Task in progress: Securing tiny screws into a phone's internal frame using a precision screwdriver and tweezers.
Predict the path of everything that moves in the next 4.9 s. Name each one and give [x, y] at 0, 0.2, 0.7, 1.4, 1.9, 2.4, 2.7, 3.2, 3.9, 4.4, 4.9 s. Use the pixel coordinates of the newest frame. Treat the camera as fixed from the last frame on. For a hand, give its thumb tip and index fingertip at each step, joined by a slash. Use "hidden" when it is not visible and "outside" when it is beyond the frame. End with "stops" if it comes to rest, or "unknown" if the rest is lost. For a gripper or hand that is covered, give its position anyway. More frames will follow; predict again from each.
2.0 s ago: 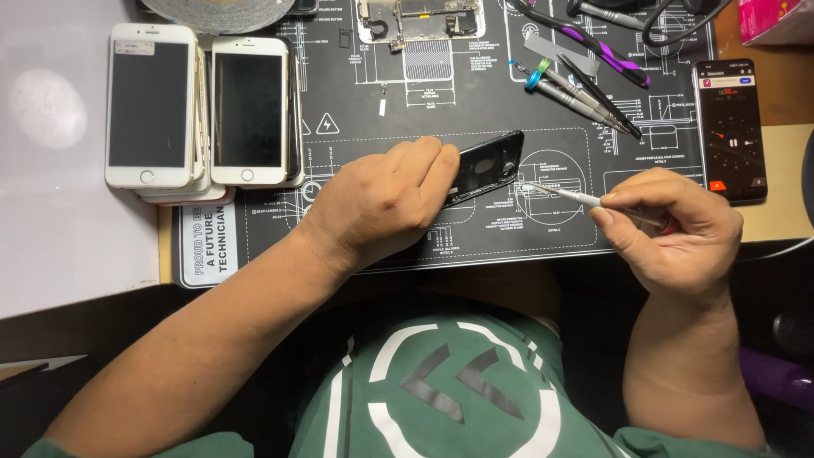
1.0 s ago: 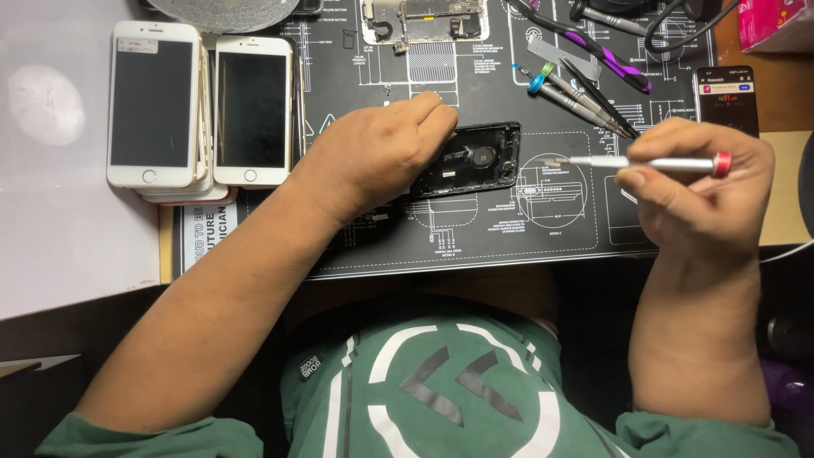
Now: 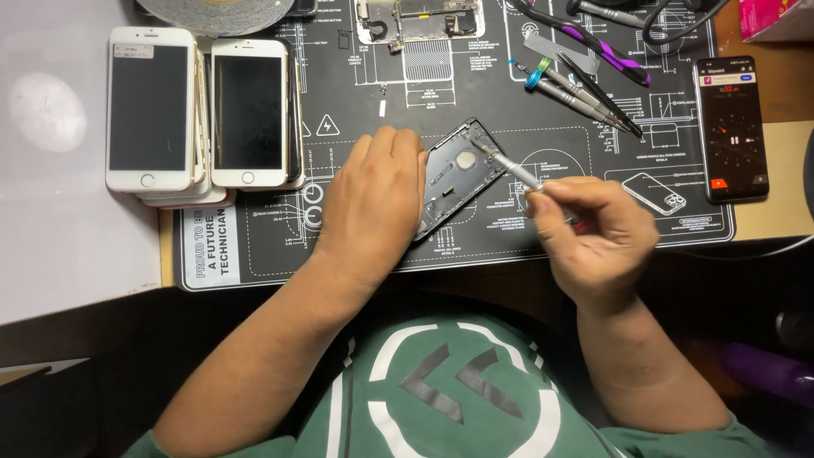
black phone rear housing: [452, 178] [454, 177] [471, 168] [471, 168] [473, 169] [468, 171] stops
silver screwdriver with red cap: [532, 182] [552, 182] [588, 141] [553, 132] [546, 133] [510, 128] [508, 116] [507, 118] [506, 113] [506, 116] [508, 120]
left hand: [423, 155]/[408, 164] [423, 153]/[411, 162] [417, 142]/[433, 172] [415, 140]/[430, 173] [417, 141]/[429, 175] [415, 143]/[428, 172] [410, 141]/[425, 163] [409, 141]/[425, 164] [406, 140]/[424, 165] [399, 145]/[421, 169] [399, 146]/[424, 175]
right hand: [541, 194]/[558, 187] [551, 192]/[565, 180] [579, 153]/[599, 111] [539, 138]/[570, 88] [530, 136]/[553, 91] [510, 126]/[510, 64] [505, 118]/[498, 55] [500, 99]/[498, 47] [502, 95]/[497, 44] [498, 105]/[501, 53] [496, 110]/[500, 56]

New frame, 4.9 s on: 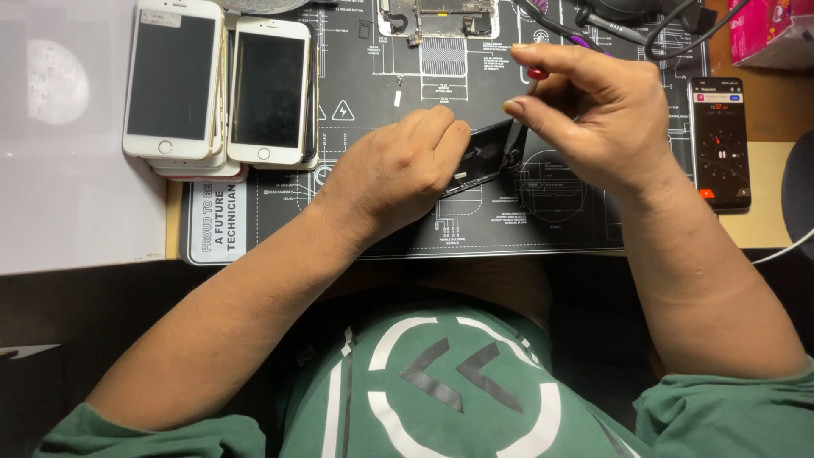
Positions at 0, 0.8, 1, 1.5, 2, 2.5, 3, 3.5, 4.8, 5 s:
black phone rear housing: [478, 158] [447, 175] [437, 184] [433, 179] [432, 180] [430, 179] [461, 163] [463, 163] [456, 172] [456, 172]
silver screwdriver with red cap: [523, 113] [595, 67] [532, 89] [501, 101] [523, 88] [519, 92] [591, 98] [577, 111] [549, 114] [550, 116]
left hand: [417, 131]/[439, 161] [429, 152]/[415, 159] [398, 163]/[394, 175] [400, 157]/[395, 171] [399, 155]/[396, 168] [404, 153]/[402, 162] [421, 139]/[422, 151] [430, 140]/[425, 144] [467, 143]/[473, 137] [466, 144]/[471, 139]
right hand: [512, 103]/[520, 52] [574, 66]/[583, 47] [517, 87]/[514, 83] [486, 96]/[469, 77] [490, 93]/[474, 73] [507, 84]/[472, 94] [590, 90]/[547, 86] [578, 102]/[539, 100] [550, 105]/[507, 112] [548, 108]/[508, 114]

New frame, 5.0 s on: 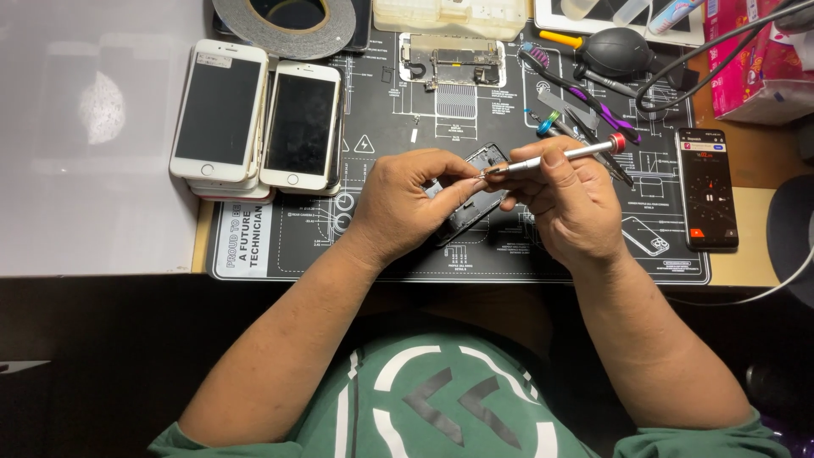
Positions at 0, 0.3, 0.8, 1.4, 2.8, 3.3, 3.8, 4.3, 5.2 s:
black phone rear housing: [469, 206] [469, 206] [469, 206] [478, 194] stops
silver screwdriver with red cap: [552, 158] [553, 160] [566, 162] [558, 191] [496, 208] [490, 207] stops
left hand: [477, 179]/[482, 175] [476, 181]/[481, 175] [471, 182]/[474, 172] [442, 178]/[437, 171] [441, 173]/[436, 182] stops
right hand: [550, 151]/[515, 154] [548, 153]/[516, 155] [562, 156]/[530, 153] [567, 200]/[564, 181] [495, 211]/[500, 212] [491, 209]/[490, 205] [485, 204]/[491, 200] [487, 203]/[491, 205] [485, 196]/[491, 203]

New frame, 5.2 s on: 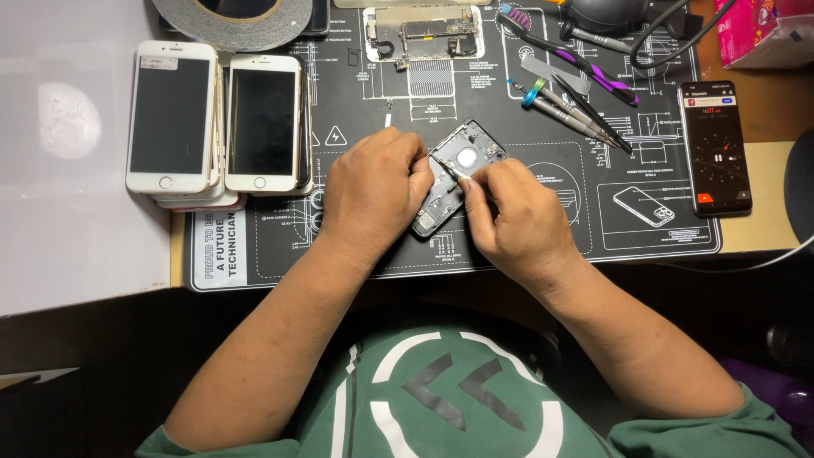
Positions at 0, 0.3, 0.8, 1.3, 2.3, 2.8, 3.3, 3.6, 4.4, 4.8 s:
black phone rear housing: [453, 177] [452, 177] [452, 177] [450, 176] [453, 175] [452, 176] [453, 177] [454, 178] [461, 194] [462, 195]
silver screwdriver with red cap: [471, 187] [472, 187] [472, 186] [490, 182] [498, 179] [505, 178] [505, 173] [503, 167] [527, 150] [530, 143]
left hand: [418, 156]/[414, 165] [417, 155]/[414, 165] [416, 157]/[414, 165] [410, 153]/[411, 158] [415, 158]/[408, 168] [412, 163]/[411, 165] [413, 161]/[410, 167] [411, 163]/[412, 167] [429, 207]/[430, 160] [339, 124]/[348, 95]
right hand: [468, 179]/[475, 186] [465, 183]/[475, 183] [464, 181]/[474, 176] [481, 178]/[483, 177] [496, 175]/[496, 170] [499, 171]/[500, 164] [499, 167]/[500, 161] [499, 165]/[501, 157] [531, 151]/[538, 131] [533, 149]/[543, 127]

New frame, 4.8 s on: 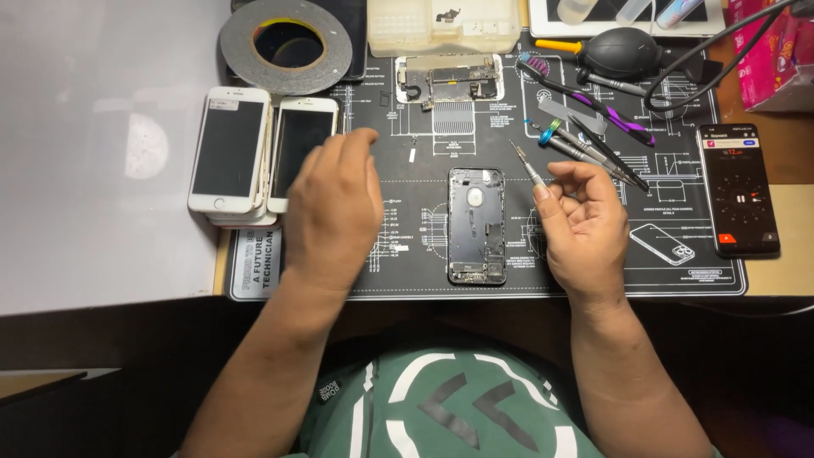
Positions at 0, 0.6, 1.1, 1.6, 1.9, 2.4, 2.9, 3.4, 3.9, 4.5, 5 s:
left hand: [366, 162]/[375, 138] [380, 154]/[396, 143] [388, 132]/[403, 117] [402, 145]/[412, 133] [408, 134]/[422, 129] [408, 132]/[417, 123] [453, 173]/[465, 158] [449, 168]/[455, 165] [449, 188]/[444, 184] [449, 193]/[442, 191] [447, 185]/[438, 184]

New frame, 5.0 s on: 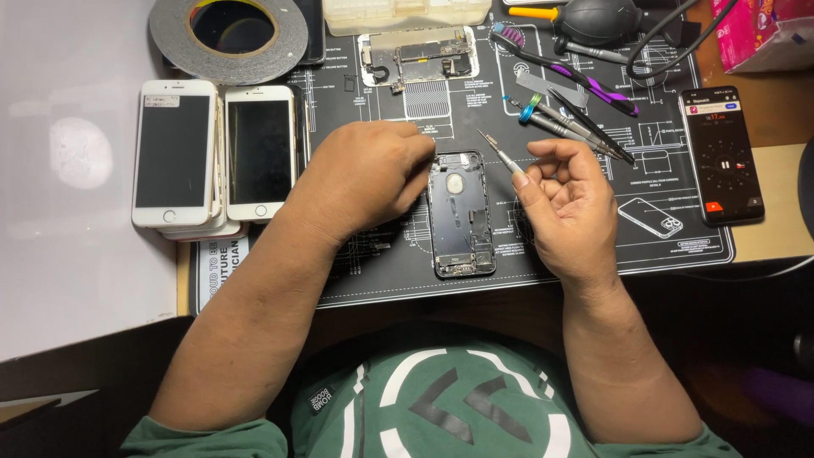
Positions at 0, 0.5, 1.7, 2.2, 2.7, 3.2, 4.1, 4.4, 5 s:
left hand: [426, 171]/[416, 170] [424, 161]/[420, 157] [429, 153]/[430, 151] [428, 151]/[427, 149] [434, 156]/[430, 153] [433, 151]/[426, 153] [427, 173]/[419, 174] [429, 175]/[430, 176] [441, 175]/[445, 171]

